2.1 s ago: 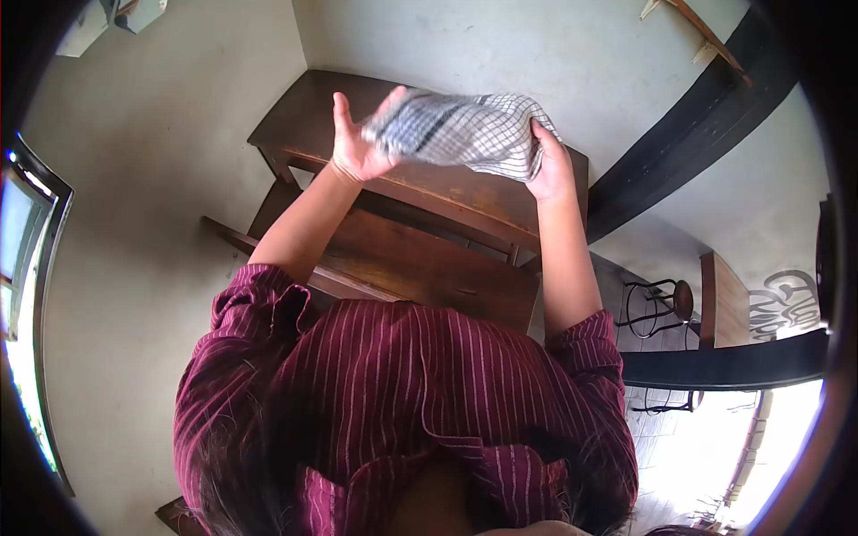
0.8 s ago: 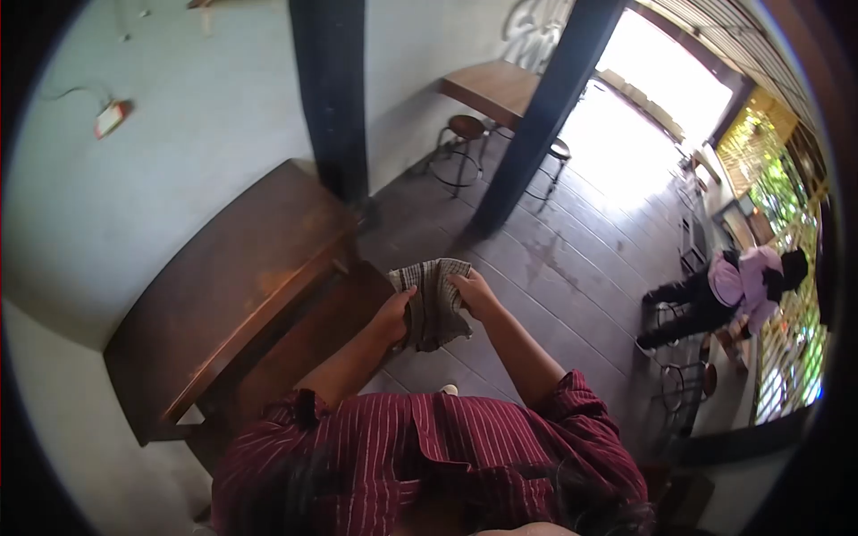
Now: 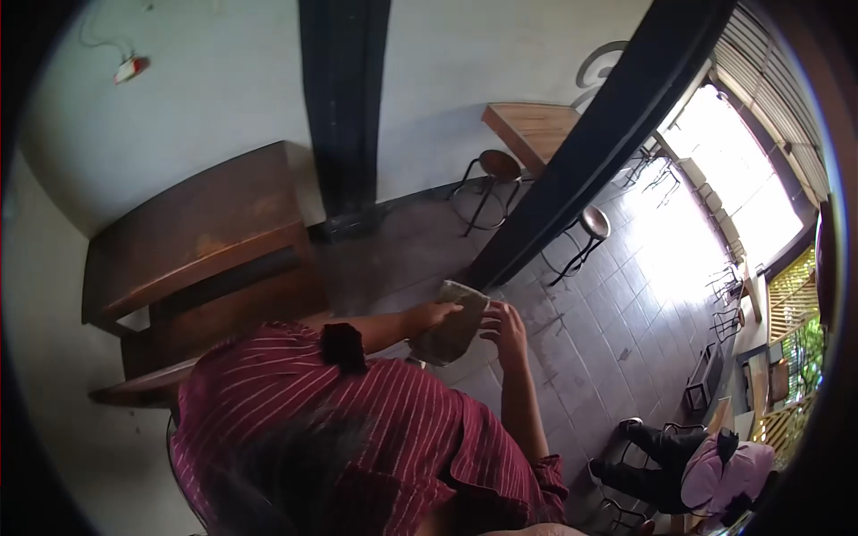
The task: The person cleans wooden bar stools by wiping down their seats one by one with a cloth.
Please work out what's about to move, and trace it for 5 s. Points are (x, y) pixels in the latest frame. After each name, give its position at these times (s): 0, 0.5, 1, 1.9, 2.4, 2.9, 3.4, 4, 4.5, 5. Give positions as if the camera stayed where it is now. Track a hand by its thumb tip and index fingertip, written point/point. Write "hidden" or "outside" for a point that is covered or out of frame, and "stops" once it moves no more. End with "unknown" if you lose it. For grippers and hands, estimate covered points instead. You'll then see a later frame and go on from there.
checkered cloth: (452, 324) (582, 270) (652, 265) (671, 209) (687, 200) (684, 178) (688, 184) (697, 176) (707, 176) (720, 194)
left hand: (460, 310)/(469, 312) (585, 271)/(586, 272) (654, 262)/(652, 258) (672, 200)/(671, 199) (687, 190)/(686, 192) (684, 176)/(682, 175) (689, 182)/(687, 183) (697, 170)/(696, 172) (707, 171)/(707, 173) (719, 188)/(719, 189)
right hand: (506, 306)/(491, 302) (583, 282)/(583, 271) (653, 266)/(651, 260) (672, 210)/(671, 209) (689, 202)/(688, 200) (686, 182)/(685, 180) (690, 185)/(689, 186) (698, 176)/(697, 177) (711, 176)/(709, 177) (725, 198)/(723, 198)

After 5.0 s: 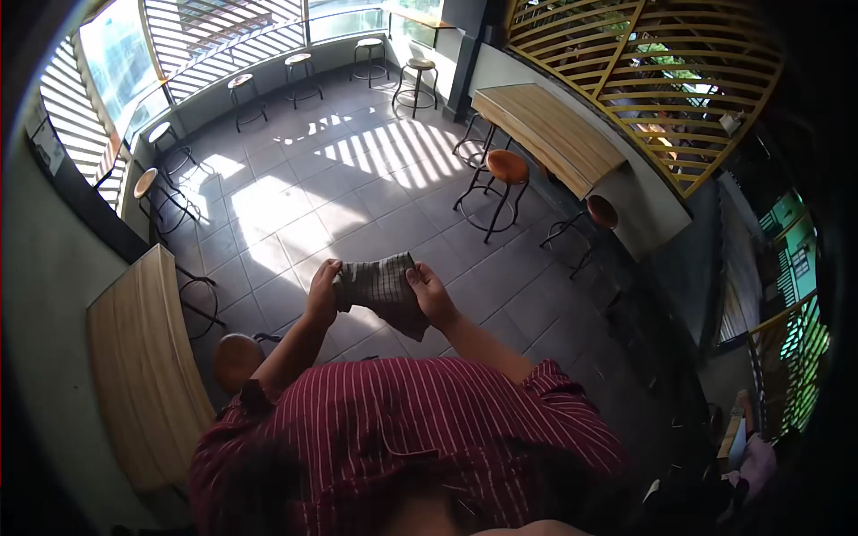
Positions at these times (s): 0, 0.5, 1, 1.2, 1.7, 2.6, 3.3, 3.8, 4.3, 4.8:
checkered cloth: (379, 289) (334, 172) (363, 90) (379, 77) (373, 52) (417, 37) (423, 39) (424, 50) (418, 59) (418, 59)
left hand: (333, 261)/(341, 267) (299, 153)/(304, 158) (332, 85)/(360, 88) (363, 74)/(373, 80) (359, 51)/(364, 54) (383, 31)/(384, 33) (395, 40)/(397, 40) (406, 65)/(406, 68) (409, 74)/(403, 76) (414, 65)/(411, 70)
right hand: (412, 267)/(404, 270) (347, 170)/(340, 167) (380, 74)/(372, 79) (395, 63)/(386, 69) (384, 48)/(379, 49) (423, 34)/(419, 35) (428, 36)/(425, 37) (433, 47)/(428, 50) (422, 58)/(420, 60) (423, 59)/(420, 60)

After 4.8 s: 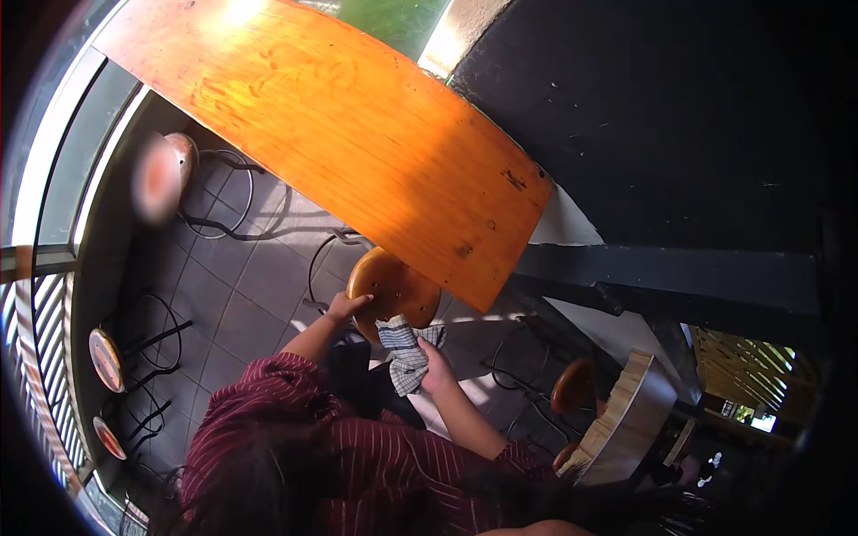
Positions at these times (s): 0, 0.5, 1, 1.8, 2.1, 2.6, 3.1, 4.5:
checkered cloth: (406, 352) (420, 434) outside outside (412, 466) outside outside outside
round wooden bar stool with metal legs: (394, 293) (358, 371) (351, 529) (400, 500) (386, 512) (388, 525) outside outside
left hand: (369, 295)/(363, 296) (326, 361)/(330, 358) outside/(325, 530) outside/(358, 510) outside/(359, 523) outside/(353, 532) outside outside
right hand: (420, 338)/(407, 337) (444, 418)/(432, 402) outside outside (413, 481)/(413, 445) outside outside outside

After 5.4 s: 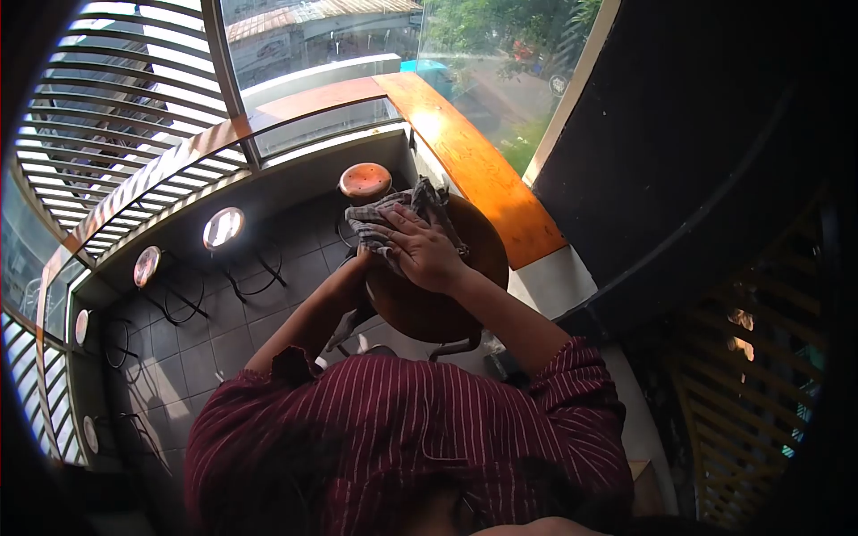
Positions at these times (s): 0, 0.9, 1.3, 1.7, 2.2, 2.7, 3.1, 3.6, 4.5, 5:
checkered cloth: (402, 225) (455, 217) (404, 240) (436, 304) (486, 262) (445, 254) (421, 243) (477, 248) (398, 240) (449, 248)
round wooden bar stool with metal legs: (437, 271) (446, 266) (450, 273) (446, 272) (439, 279) (432, 279) (458, 294) (444, 288) (444, 263) (418, 247)
left hand: (378, 248)/(399, 248) (404, 245)/(425, 250) (344, 231)/(403, 236) (394, 257)/(419, 268) (391, 275)/(407, 281) (386, 281)/(406, 283) (417, 292)/(429, 293) (401, 288)/(414, 288) (366, 234)/(404, 236) (358, 229)/(400, 235)
right hand: (391, 250)/(382, 226) (457, 222)/(463, 198) (381, 280)/(376, 255) (413, 353)/(414, 341) (498, 267)/(494, 239) (433, 284)/(422, 250) (400, 245)/(402, 232) (479, 250)/(490, 231) (388, 258)/(387, 216) (442, 262)/(439, 231)

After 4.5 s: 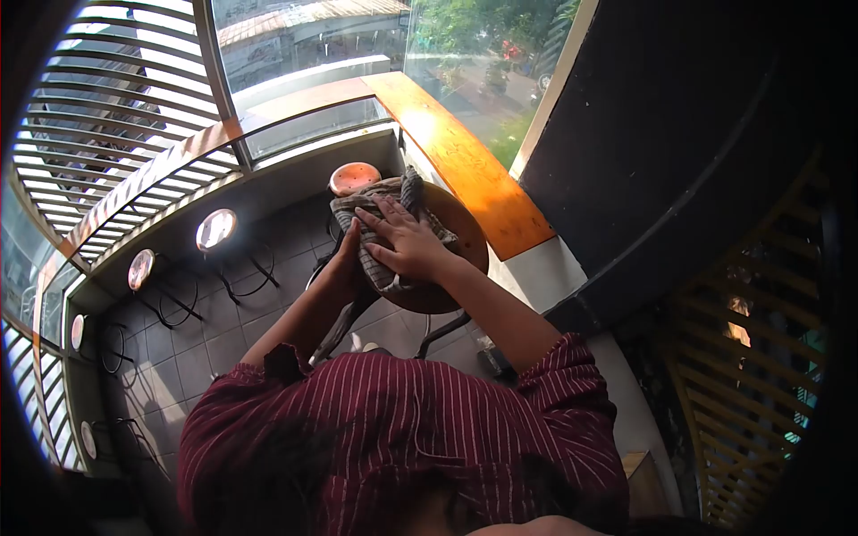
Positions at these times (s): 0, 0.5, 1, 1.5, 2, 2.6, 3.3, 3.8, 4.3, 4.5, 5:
checkered cloth: (383, 228) (434, 236) (371, 215) (437, 207) (461, 273) (410, 266) (460, 237) (437, 223) (473, 260) (463, 232) (411, 226)
round wooden bar stool with metal legs: (429, 249) (403, 235) (418, 242) (405, 238) (418, 243) (424, 251) (416, 256) (440, 266) (429, 259) (438, 265) (433, 274)
left hand: (352, 221)/(389, 225) (344, 218)/(386, 224) (343, 227)/(382, 225) (362, 242)/(378, 247) (368, 239)/(384, 244) (357, 237)/(387, 239) (343, 235)/(390, 244) (366, 236)/(416, 250) (392, 256)/(409, 262) (403, 266)/(416, 270) (395, 274)/(410, 277)
right hand: (374, 245)/(372, 204) (428, 249)/(424, 219) (356, 227)/(354, 200) (432, 194)/(441, 187) (460, 275)/(481, 256) (366, 303)/(369, 256) (457, 240)/(474, 217) (406, 225)/(415, 192) (464, 280)/(469, 248) (463, 228)/(473, 207) (376, 219)/(385, 215)

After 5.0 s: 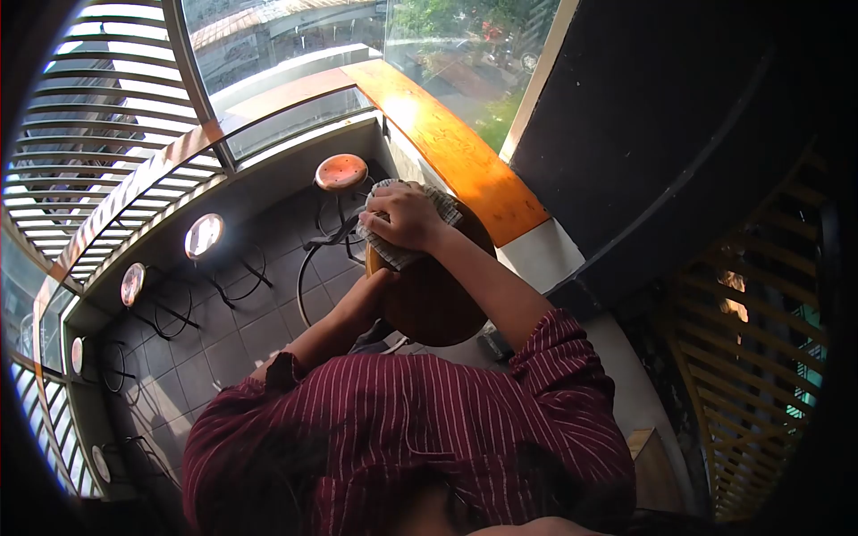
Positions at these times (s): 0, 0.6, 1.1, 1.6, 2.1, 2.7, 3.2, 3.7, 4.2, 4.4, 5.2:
checkered cloth: (405, 222) (486, 252) (485, 307) (418, 249) (429, 282) (464, 344) (450, 368) (461, 354) (468, 330) (462, 315) (411, 267)
round wooden bar stool with metal legs: (430, 271) (443, 285) (450, 266) (438, 275) (417, 297) (416, 317) (425, 338) (446, 319) (448, 298) (438, 287) (449, 233)
left hand: (392, 274)/(407, 275) (403, 274)/(414, 284) (411, 259)/(423, 263) (357, 258)/(413, 263) (347, 290)/(381, 288) (369, 297)/(380, 304) (397, 317)/(394, 323) (428, 301)/(423, 295) (439, 276)/(436, 272) (434, 262)/(431, 258) (396, 246)/(415, 264)
right hand: (367, 218)/(377, 213) (487, 242)/(496, 232) (477, 329)/(506, 302) (403, 272)/(390, 246) (415, 326)/(413, 286) (466, 319)/(448, 320) (455, 349)/(449, 357) (462, 334)/(465, 340) (470, 312)/(474, 316) (470, 306)/(475, 308) (423, 264)/(419, 258)

